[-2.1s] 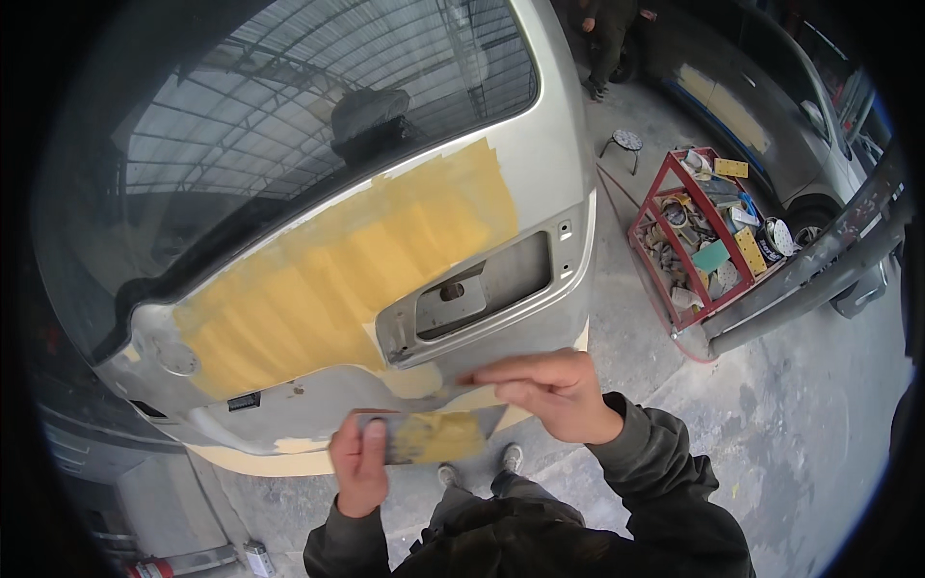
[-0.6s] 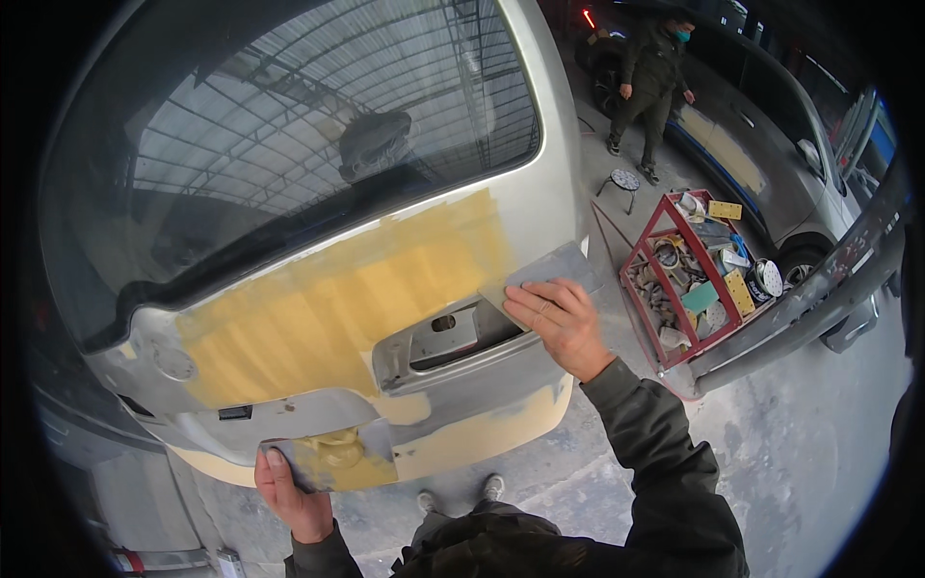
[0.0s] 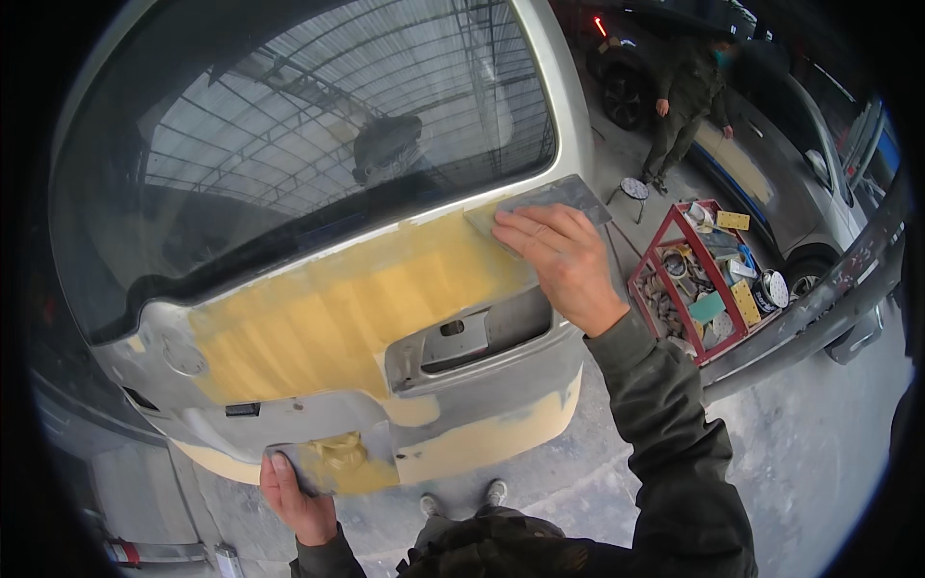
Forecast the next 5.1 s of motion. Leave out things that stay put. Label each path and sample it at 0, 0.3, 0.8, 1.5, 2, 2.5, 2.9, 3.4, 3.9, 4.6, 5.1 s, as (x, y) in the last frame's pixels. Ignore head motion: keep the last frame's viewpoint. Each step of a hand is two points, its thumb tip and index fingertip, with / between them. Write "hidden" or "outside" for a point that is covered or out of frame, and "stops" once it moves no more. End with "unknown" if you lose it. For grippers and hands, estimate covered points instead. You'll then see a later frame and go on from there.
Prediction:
metal putty plate with a lump of yellow filler: (335, 462) (341, 453) (337, 446) (316, 494) (316, 494) (309, 491) (307, 494) (268, 480) (268, 473) (264, 481) (339, 487)
thin metal putty spreader: (538, 217) (544, 215) (545, 295) (503, 313) (503, 314) (500, 318) (440, 376) (422, 375) (425, 378) (425, 399) (382, 500)
left hand: (271, 462)/(286, 437) (274, 447)/(291, 425) (269, 442)/(288, 420) (253, 496)/(263, 471) (253, 494)/(263, 470) (249, 492)/(261, 466) (251, 493)/(261, 469) (216, 471)/(231, 457) (217, 460)/(233, 450) (213, 468)/(229, 455) (293, 460)/(306, 456)
right hand: (530, 250)/(502, 227) (535, 248)/(506, 225) (537, 325)/(514, 308) (494, 347)/(470, 332) (490, 343)/(467, 328) (493, 347)/(471, 330) (446, 404)/(421, 384) (407, 398)/(388, 381) (412, 402)/(391, 384) (415, 422)/(394, 406) (386, 492)/(373, 479)

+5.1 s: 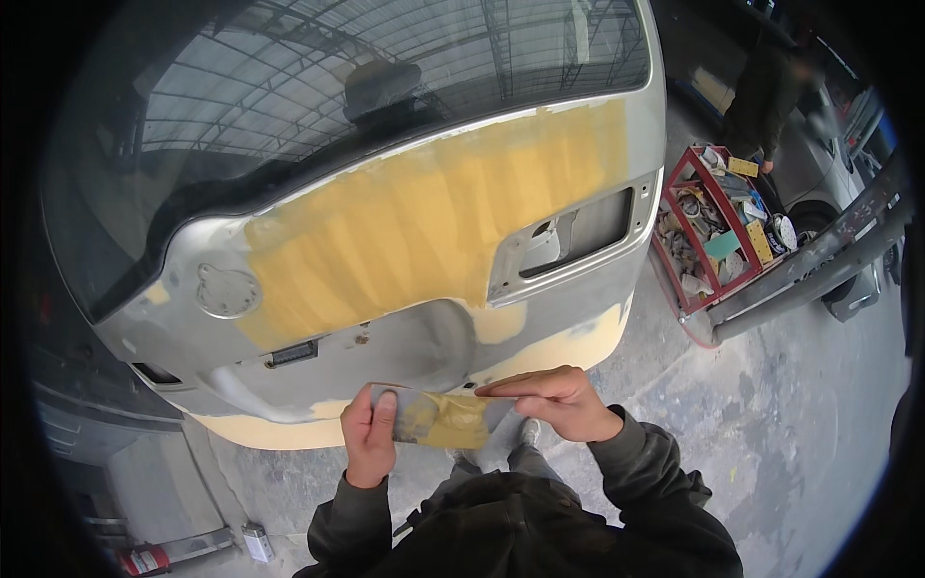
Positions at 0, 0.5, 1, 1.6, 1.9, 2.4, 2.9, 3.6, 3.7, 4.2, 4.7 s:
metal putty plate with a lump of yellow filler: (439, 418) (426, 402) (429, 411) (437, 423) (375, 396) (371, 419) (374, 420) (373, 424) (373, 425) (365, 426) (355, 434)
thin metal putty spreader: (509, 416) (509, 376) (483, 373) (500, 409) (549, 320) (570, 229) (544, 253) (534, 262) (565, 253) (536, 260) (538, 291)
left hand: (381, 394)/(394, 387) (383, 398)/(396, 377) (426, 424)/(434, 395) (378, 406)/(394, 411) (302, 403)/(327, 401) (301, 423)/(319, 407) (301, 420)/(321, 403) (298, 426)/(320, 411) (298, 427)/(320, 412) (295, 427)/(312, 407) (288, 431)/(308, 417)
right hand: (514, 405)/(493, 394) (515, 347)/(509, 358) (515, 346)/(505, 346) (507, 412)/(481, 393) (562, 323)/(549, 310) (561, 254)/(557, 212) (524, 270)/(518, 245) (527, 278)/(515, 256) (547, 271)/(539, 246) (520, 283)/(509, 250) (523, 318)/(509, 292)

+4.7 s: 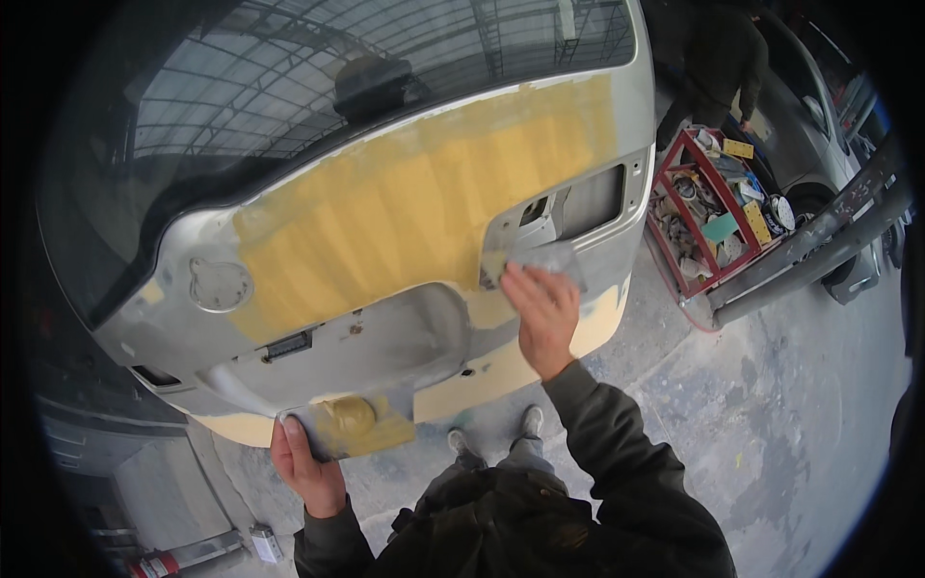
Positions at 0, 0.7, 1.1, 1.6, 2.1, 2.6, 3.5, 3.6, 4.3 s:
metal putty plate with a lump of yellow filler: (351, 423) (350, 429) (330, 430) (357, 404) (419, 399) (375, 414) (332, 393) (331, 392) (325, 390)
thin metal putty spreader: (533, 272) (536, 258) (534, 311) (520, 362) (496, 420) (525, 412) (506, 308) (512, 298) (476, 327)
left hand: (283, 422)/(304, 407) (281, 428)/(300, 413) (270, 430)/(285, 413) (297, 403)/(312, 393) (362, 395)/(385, 390) (320, 427)/(333, 413) (277, 376)/(291, 388) stops
right hand: (520, 300)/(504, 273) (531, 287)/(510, 260) (534, 315)/(530, 301) (550, 350)/(536, 338) (489, 446)/(473, 431) (529, 411)/(522, 407) (512, 328)/(521, 303) (513, 329)/(522, 304) (459, 340)/(469, 314)

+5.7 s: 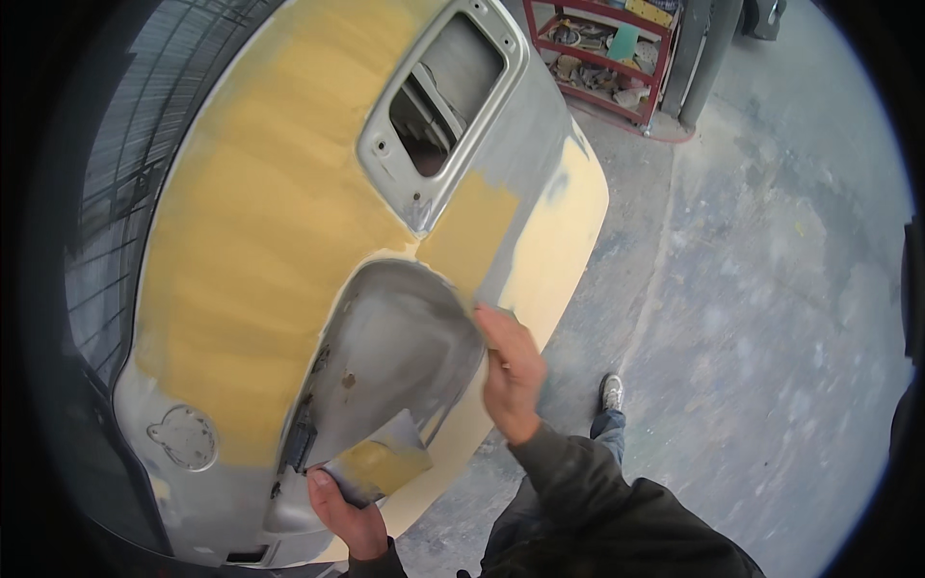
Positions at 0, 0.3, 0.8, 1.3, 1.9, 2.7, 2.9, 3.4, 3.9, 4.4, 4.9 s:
metal putty plate with a lump of yellow filler: (376, 460) (487, 428) (467, 424) (522, 462) (524, 454) (502, 418) (513, 417) (523, 413) (550, 392) (509, 445) (508, 449)
thin metal putty spreader: (477, 312) (519, 347) (571, 310) (473, 225) (516, 271) (542, 178) (509, 181) (535, 227) (596, 356) (524, 195) (502, 227)
left hand: (311, 474)/(336, 470) (417, 423)/(435, 424) (410, 461)/(426, 445) (470, 491)/(491, 489) (474, 478)/(490, 473) (444, 451)/(460, 438) (458, 446)/(473, 435) (466, 438)/(486, 431) (483, 413)/(498, 406) (456, 479)/(469, 465) (454, 483)/(465, 469)
right hand: (486, 342)/(478, 312) (545, 342)/(518, 324) (606, 310)/(577, 307) (490, 245)/(454, 245) (529, 295)/(501, 296) (566, 188)/(537, 177) (516, 201)/(489, 190) (546, 257)/(520, 259) (597, 347)/(581, 354) (529, 165)/(534, 184) (502, 200)/(526, 223)

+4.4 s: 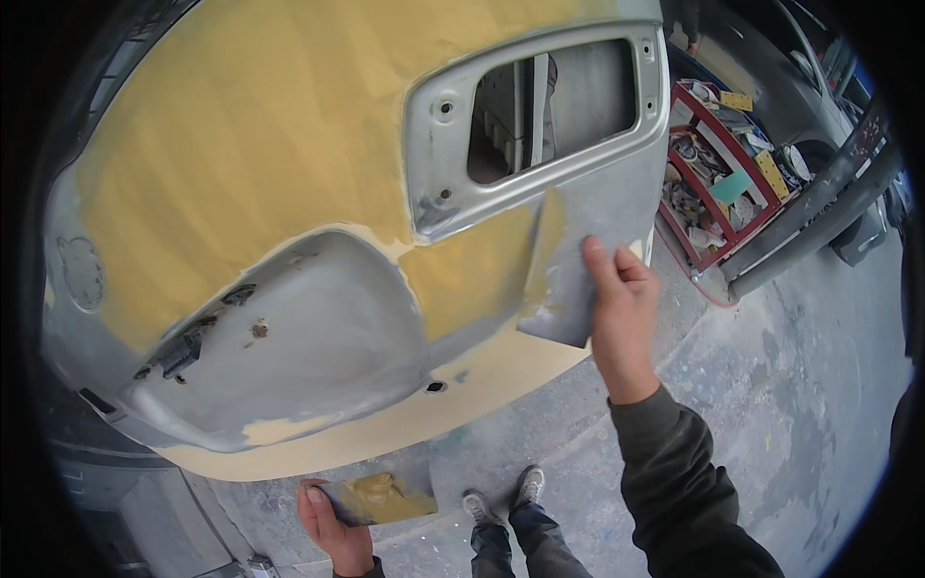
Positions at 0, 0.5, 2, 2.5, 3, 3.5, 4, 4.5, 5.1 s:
metal putty plate with a lump of yellow filler: (379, 494) (374, 497) (348, 510) (351, 465) (343, 533) (291, 539) outside (597, 544) (592, 517)
thin metal putty spreader: (564, 269) (519, 286) (443, 319) (536, 400) (450, 552) (796, 406) (748, 292) (449, 171) (419, 175)
left hand: (305, 490)/(328, 485) (301, 493)/(321, 486) (276, 499)/(296, 485) (278, 469)/(305, 465) (262, 503)/(299, 503) (223, 565)/(231, 538) outside outside/(568, 572) (556, 561)/(560, 543)
right hand: (591, 242)/(581, 265) (539, 259)/(546, 299) (479, 282)/(460, 289) (550, 419)/(538, 400) outside (798, 420)/(802, 390) (754, 286)/(743, 275) (522, 212)/(478, 237) (475, 197)/(434, 227)

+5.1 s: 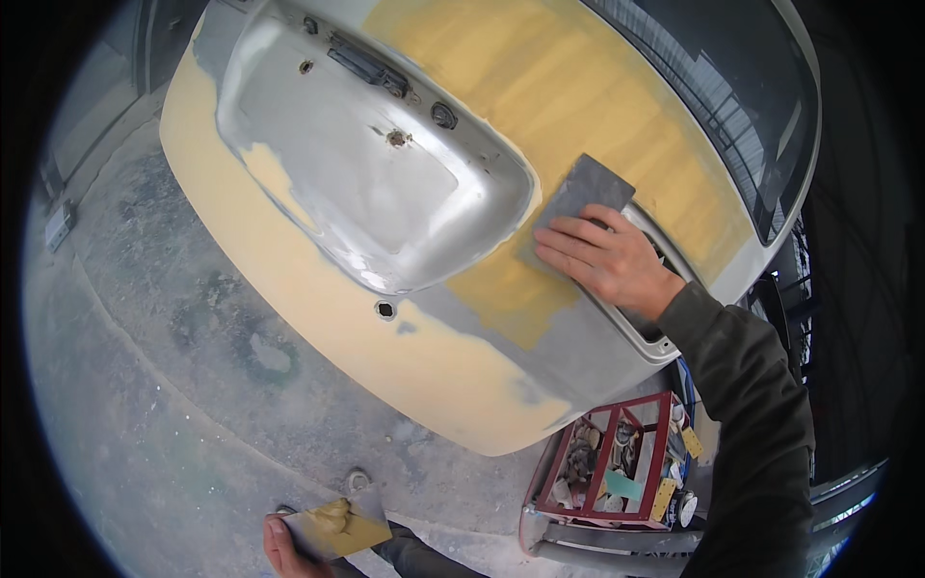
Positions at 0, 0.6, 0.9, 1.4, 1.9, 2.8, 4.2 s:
metal putty plate with a lump of yellow filler: (338, 526) (338, 519) (334, 515) (332, 513) (312, 552) (206, 418) (223, 326)
thin metal putty spreader: (575, 218) (574, 191) (578, 181) (573, 183) (630, 385) (621, 218) (565, 244)
left hand: (271, 523)/(288, 517) (270, 516)/(292, 518) (267, 512)/(285, 506) (263, 509)/(284, 512) (226, 528)/(248, 546) (108, 341)/(144, 370) (172, 231)/(189, 271)
right hand: (573, 259)/(548, 241) (579, 240)/(556, 227) (586, 226)/(556, 213) (579, 229)/(553, 215) (630, 400)/(622, 366) (591, 244)/(583, 198) (538, 270)/(535, 227)

